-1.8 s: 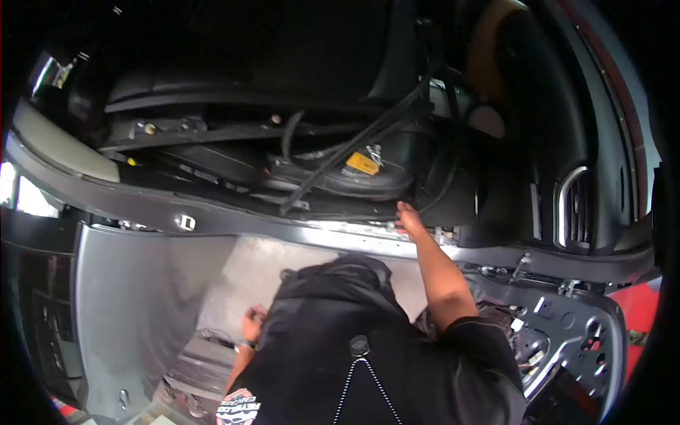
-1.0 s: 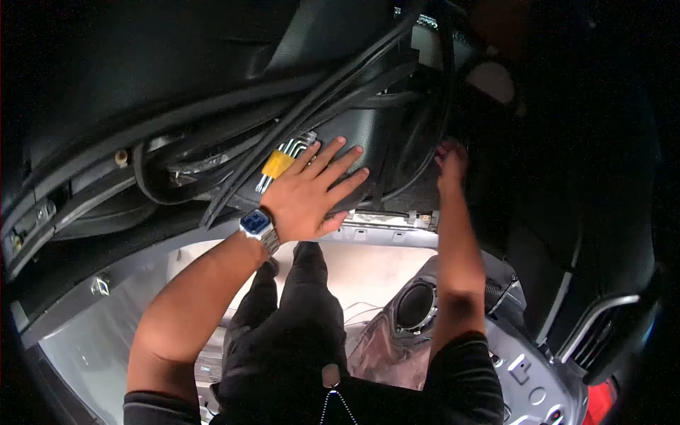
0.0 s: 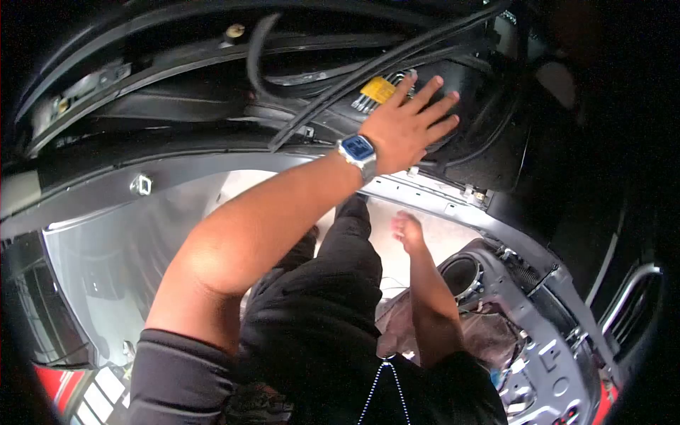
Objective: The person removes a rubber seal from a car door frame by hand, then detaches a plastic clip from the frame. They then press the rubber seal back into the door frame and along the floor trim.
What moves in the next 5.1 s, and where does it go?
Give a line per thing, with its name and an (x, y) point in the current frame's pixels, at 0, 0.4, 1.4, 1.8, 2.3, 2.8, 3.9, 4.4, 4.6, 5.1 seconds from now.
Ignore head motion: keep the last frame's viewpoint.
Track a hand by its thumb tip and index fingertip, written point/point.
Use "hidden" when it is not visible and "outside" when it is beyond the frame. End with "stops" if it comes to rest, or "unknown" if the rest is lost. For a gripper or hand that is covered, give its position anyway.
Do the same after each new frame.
long black rubber door seal: (372, 70) (372, 70) (418, 48) (430, 58) (438, 57) (634, 203) hidden outside (184, 322) (409, 201)
left hand: (426, 152)/(457, 123) (268, 265)/(266, 246) (241, 269)/(240, 259) (243, 246)/(240, 230) (251, 234)/(214, 177) (347, 319)/(366, 285) (319, 368)/(335, 356) unknown
right hand: (402, 214)/(398, 213) (403, 236)/(404, 232) (438, 28)/(454, 34) (463, 20)/(473, 24) unknown

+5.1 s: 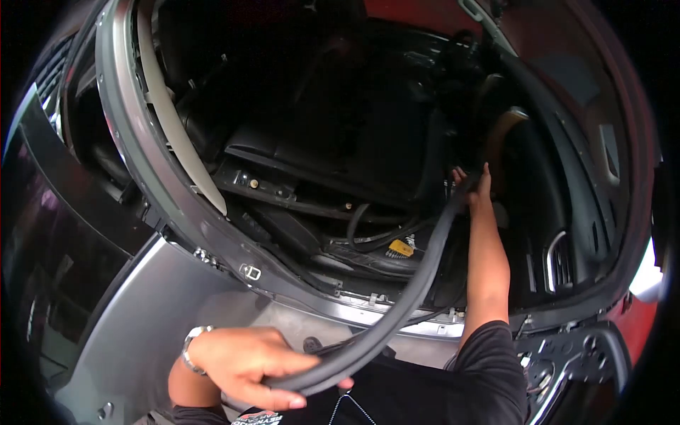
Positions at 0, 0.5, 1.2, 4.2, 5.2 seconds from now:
long black rubber door seal: (423, 278) (420, 258) (439, 275) (101, 320) (37, 106)
left hand: (298, 405)/(346, 377) (325, 386)/(341, 373) (305, 373)/(312, 360) unknown
right hand: (487, 161)/(466, 168) (498, 134)/(500, 139) (575, 114)/(566, 113) unknown

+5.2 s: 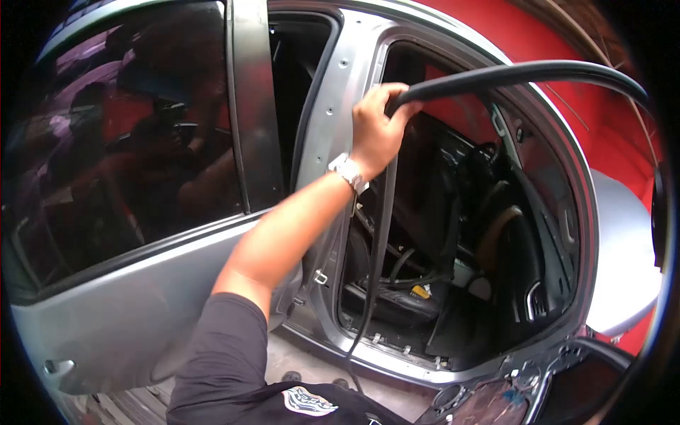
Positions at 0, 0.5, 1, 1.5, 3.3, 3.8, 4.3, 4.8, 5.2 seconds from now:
long black rubber door seal: (462, 101) (498, 66) (478, 73) (481, 79) hidden hidden (433, 187) (491, 85) (486, 82)

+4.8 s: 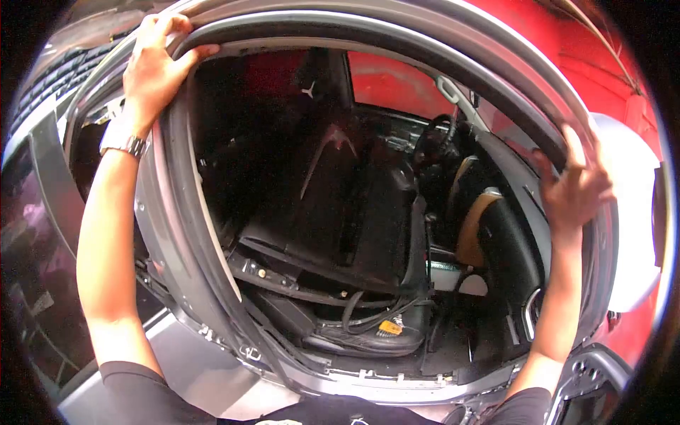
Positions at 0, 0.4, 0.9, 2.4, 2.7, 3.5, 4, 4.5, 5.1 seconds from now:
long black rubber door seal: (351, 32) (341, 32) (313, 32) (247, 34) (229, 39) hidden hidden hidden (254, 305)
left hand: (202, 45)/(183, 29) (215, 54)/(188, 41) (203, 53)/(176, 46) (187, 57)/(178, 38) (185, 57)/(169, 37) unknown
right hand: (544, 149)/(567, 128) (497, 100)/(524, 57) (435, 37)/(447, 14) (210, 116)/(215, 105) (177, 148)/(188, 137) unknown

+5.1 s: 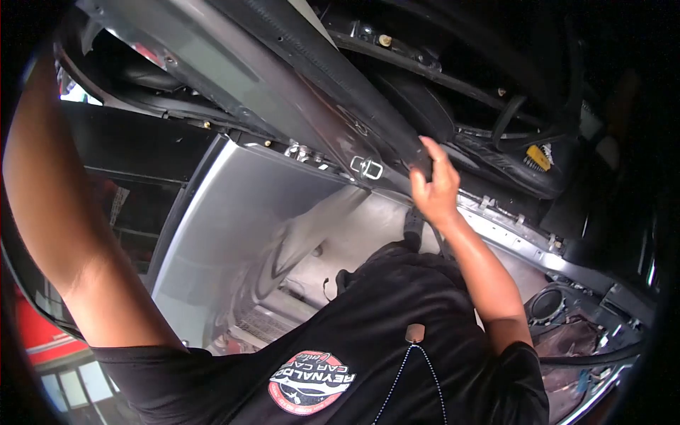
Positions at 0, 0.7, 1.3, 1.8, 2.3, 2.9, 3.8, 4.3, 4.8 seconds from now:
long black rubber door seal: (367, 101) (386, 97) (421, 95) (436, 95) (351, 155) (313, 198) stops
left hand: (118, 147)/(102, 77) (174, 246)/(135, 186) (174, 248)/(136, 200) (185, 265)/(135, 213) (230, 85)/(205, 26) (231, 74)/(221, 27) (199, 65)/(201, 49) (289, 30)/(286, 6) (250, 39)/(244, 15)
right hand: (422, 168)/(424, 136) (406, 146)/(406, 121) (400, 155)/(401, 128) (409, 207)/(408, 193) (404, 187)/(395, 191) (420, 174)/(430, 159) (418, 168)/(420, 145) (499, 219)/(499, 221) (575, 207)/(579, 203)

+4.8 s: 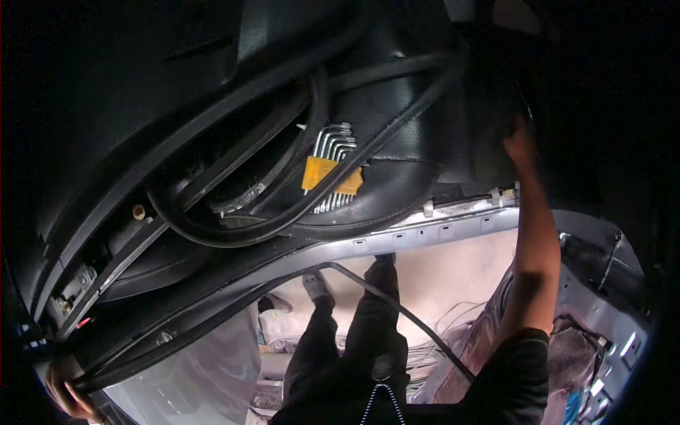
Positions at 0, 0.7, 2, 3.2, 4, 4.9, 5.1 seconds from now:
long black rubber door seal: (223, 313) (223, 313) (259, 267) (248, 247) (244, 245) (226, 266) (224, 269)
left hand: (60, 378)/(49, 364) (91, 403)/(75, 390) (136, 322)/(134, 318) (155, 321)/(155, 313) stops
right hand: (508, 131)/(511, 119) (481, 204)/(506, 199) (215, 285)/(194, 275) (201, 328)/(190, 292) (201, 331)/(195, 292) (206, 326)/(196, 289) (207, 329)/(194, 296)

